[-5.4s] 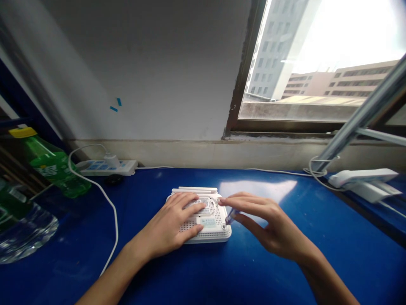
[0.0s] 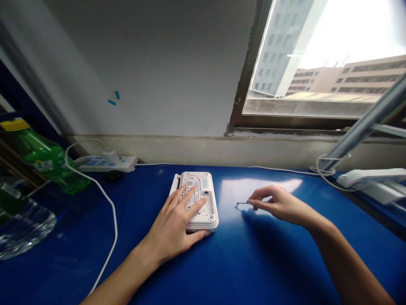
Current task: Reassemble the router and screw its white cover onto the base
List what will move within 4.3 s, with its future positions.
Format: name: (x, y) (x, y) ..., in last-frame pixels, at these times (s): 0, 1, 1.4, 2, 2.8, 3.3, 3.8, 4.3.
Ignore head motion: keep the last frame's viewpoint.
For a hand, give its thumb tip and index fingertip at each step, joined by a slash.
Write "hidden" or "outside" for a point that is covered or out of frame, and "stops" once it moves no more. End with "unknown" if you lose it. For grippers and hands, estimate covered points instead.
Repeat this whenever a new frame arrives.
small screwdriver with translucent handle: (256, 204) (237, 212) (238, 214) (239, 213) (223, 203) (213, 196) (213, 198) (216, 204)
tiny dark screw: (237, 205) (213, 215) (213, 217) (213, 216) hidden hidden hidden hidden
left hand: (206, 232)/(207, 198) (202, 231)/(205, 196) (206, 238)/(213, 216) (204, 233)/(210, 209) (199, 232)/(204, 203) (195, 235)/(204, 202) stops
right hand: (248, 203)/(249, 208) (228, 214)/(228, 219) (228, 215)/(229, 221) (232, 219)/(226, 218) unknown

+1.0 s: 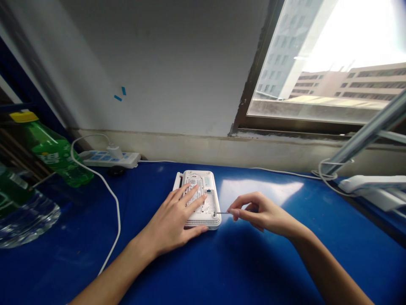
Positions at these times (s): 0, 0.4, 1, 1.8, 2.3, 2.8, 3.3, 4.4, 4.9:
small screwdriver with translucent handle: (240, 212) (241, 214) (242, 213) (227, 202) (217, 195) (218, 197) (221, 203) stops
left hand: (204, 229)/(207, 195) (209, 236)/(215, 215) (206, 231)/(213, 208) (201, 230)/(206, 202) (197, 233)/(207, 200) (196, 231)/(207, 200) stops

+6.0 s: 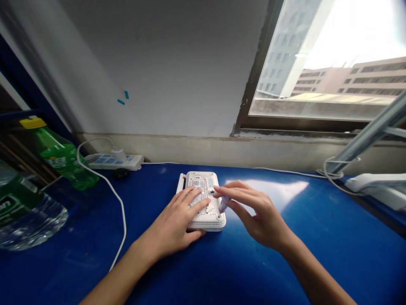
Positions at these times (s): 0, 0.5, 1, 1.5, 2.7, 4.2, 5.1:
right hand: (229, 203)/(215, 188) (229, 202)/(215, 185) (230, 200)/(216, 182) (230, 199)/(215, 181) (223, 202)/(215, 196) (225, 200)/(212, 186) (219, 206)/(212, 196)

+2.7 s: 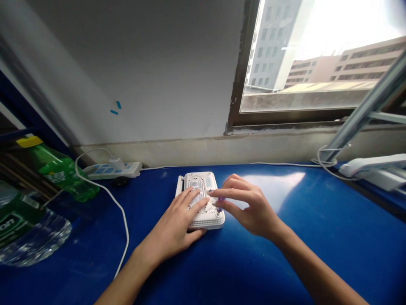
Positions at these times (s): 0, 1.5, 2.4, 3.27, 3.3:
right hand: (217, 200)/(209, 195) (220, 198)/(205, 186) (215, 203)/(207, 195) (219, 205)/(205, 190) (220, 205)/(206, 190)

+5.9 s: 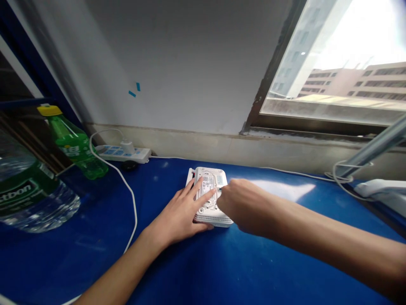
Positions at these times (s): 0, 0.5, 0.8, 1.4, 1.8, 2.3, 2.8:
left hand: (209, 228)/(215, 190) (209, 227)/(216, 189) (208, 227)/(216, 189) (184, 203)/(195, 181) (213, 212)/(194, 180) (207, 215)/(201, 179) (240, 206)/(232, 170)

